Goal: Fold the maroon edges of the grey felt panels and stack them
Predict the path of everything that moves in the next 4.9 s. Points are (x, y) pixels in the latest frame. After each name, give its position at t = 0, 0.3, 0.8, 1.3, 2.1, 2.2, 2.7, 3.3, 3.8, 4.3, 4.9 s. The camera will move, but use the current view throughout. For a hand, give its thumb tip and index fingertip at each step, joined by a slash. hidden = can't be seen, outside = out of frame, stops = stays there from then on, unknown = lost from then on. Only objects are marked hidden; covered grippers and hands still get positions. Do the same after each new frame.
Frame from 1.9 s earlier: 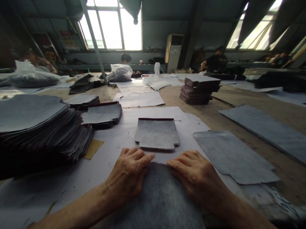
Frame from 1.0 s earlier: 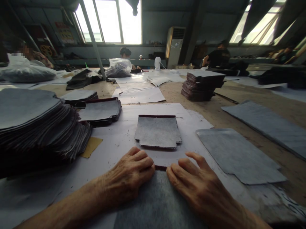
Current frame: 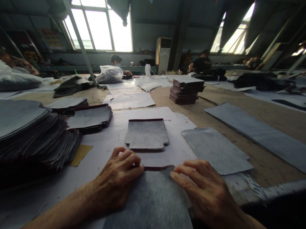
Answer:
grey felt panel with maroon edge: (152, 200) (154, 199) (164, 204) (167, 201) (170, 203) (170, 204) (159, 197) (138, 194) (131, 194) (125, 189) (123, 191)
left hand: (135, 174)/(146, 173) (131, 168)/(148, 153) (166, 171)/(174, 171) (164, 173)/(177, 173) (166, 180)/(176, 177) (166, 180)/(175, 179) (141, 170)/(151, 161) (129, 167)/(136, 162) (122, 168)/(134, 164) (111, 164)/(125, 151) (113, 189)/(124, 175)
right hand: (185, 178)/(172, 175) (188, 187)/(173, 182) (191, 186)/(177, 177) (192, 186)/(176, 172) (191, 179)/(176, 167) (191, 181)/(175, 169) (192, 180)/(176, 170) (165, 170)/(152, 165) (147, 173)/(135, 167) (138, 167)/(126, 166) (137, 170)/(121, 162)

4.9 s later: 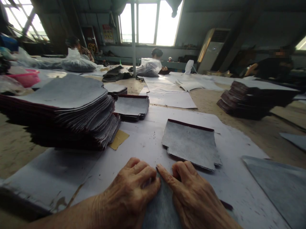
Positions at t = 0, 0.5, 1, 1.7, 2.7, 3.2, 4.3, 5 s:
grey felt panel with maroon edge: (162, 207) (168, 210) (171, 214) (182, 217) (172, 219) (186, 211) (191, 146) (195, 151)
left hand: (151, 197)/(164, 187) (148, 194)/(163, 190) (153, 181)/(166, 165) (157, 173)/(153, 178) (152, 172)/(150, 176) (156, 167)/(153, 173) (184, 126)/(185, 117) (199, 150)/(196, 134)
right hand: (178, 187)/(159, 167) (183, 179)/(169, 170) (182, 183)/(180, 190) (232, 179)/(216, 189) (206, 187)/(218, 209) (234, 220)/(221, 218) (215, 140)/(213, 144) (205, 148)/(209, 133)

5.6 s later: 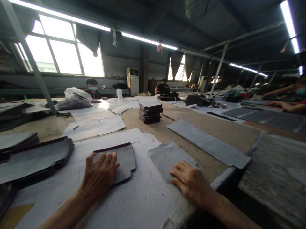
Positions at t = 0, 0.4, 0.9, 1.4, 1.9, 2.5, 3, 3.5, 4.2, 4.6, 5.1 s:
grey felt panel with maroon edge: (172, 160) (169, 160) (173, 158) (173, 156) (173, 155) (184, 154) (174, 149) (175, 160) (174, 147) (171, 155) (177, 156)
grey felt panel with maroon edge: hidden hidden hidden hidden (167, 175) (174, 170) (174, 169) (178, 169) (176, 171) stops
left hand: (117, 162)/(117, 154) (158, 189)/(161, 185) (157, 168)/(160, 167) (162, 176)/(163, 177) (159, 166)/(155, 158) (161, 168)/(156, 161) (160, 170)/(158, 159) (162, 158)/(158, 169) (163, 167)/(159, 154) (174, 176)/(167, 159) (173, 174)/(167, 159)
right hand: (174, 178)/(172, 181) (173, 169)/(175, 174) (179, 175)/(176, 179) (174, 175)/(172, 174) (171, 163)/(171, 171) (182, 141)/(184, 143) (177, 141)/(178, 143) (159, 185)/(155, 174) (176, 148)/(176, 151) (175, 159)/(169, 153) (192, 165)/(180, 153)

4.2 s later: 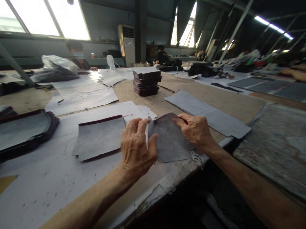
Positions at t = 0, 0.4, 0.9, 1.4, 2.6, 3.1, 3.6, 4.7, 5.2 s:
grey felt panel with maroon edge: (171, 118) (168, 126) (174, 128) (172, 125) hidden (175, 131) stops
grey felt panel with maroon edge: (171, 142) (171, 144) (172, 144) (171, 143) hidden hidden (121, 199) (121, 190) (107, 206)
left hand: (157, 139)/(153, 125) (168, 147)/(162, 130) (168, 145)/(162, 131) (168, 144)/(163, 133) unknown
right hand: (174, 118)/(174, 123) (171, 130)/(165, 124) (190, 135)/(178, 125) (183, 128)/(177, 125) unknown

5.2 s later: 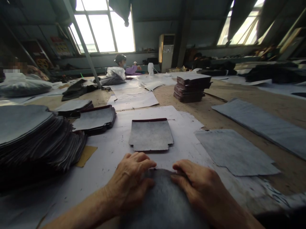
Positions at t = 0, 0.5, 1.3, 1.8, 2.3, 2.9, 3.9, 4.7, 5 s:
grey felt panel with maroon edge: (162, 202) (167, 206) (167, 200) (166, 203) (166, 206) (165, 210) (190, 213) (193, 214) (193, 214)
left hand: (149, 178)/(157, 166) (158, 175)/(162, 171) (157, 169)/(166, 169) (153, 173)/(166, 174) (152, 173)/(165, 176) (152, 168)/(164, 170) (188, 179)/(199, 181) (184, 184)/(205, 187) (185, 186)/(206, 186)
right hand: (176, 174)/(175, 174) (189, 178)/(178, 161) (182, 171)/(173, 170) (185, 180)/(173, 176) (185, 181)/(171, 174) (182, 182)/(171, 182) (223, 201)/(203, 185) (218, 194)/(207, 187) (220, 191)/(211, 180)

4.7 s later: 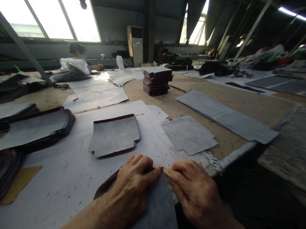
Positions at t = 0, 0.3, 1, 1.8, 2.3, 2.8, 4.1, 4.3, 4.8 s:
grey felt panel with maroon edge: (154, 204) (154, 204) (154, 206) (128, 207) (126, 206) (118, 205) (107, 204) (107, 202) (103, 202)
left hand: (147, 177)/(165, 174) (147, 178)/(166, 172) (148, 180)/(163, 176) (110, 171)/(124, 162) (107, 172)/(122, 172) (109, 177)/(121, 178) (99, 177)/(108, 179) (87, 167)/(102, 167) (88, 200)/(103, 187)
right hand: (175, 176)/(166, 173) (176, 173)/(169, 165) (178, 172)/(169, 170) (172, 180)/(151, 171) (174, 184)/(149, 172) (139, 173)/(126, 171) (119, 175)/(111, 179) (119, 177)/(108, 177) (119, 175)/(103, 169)

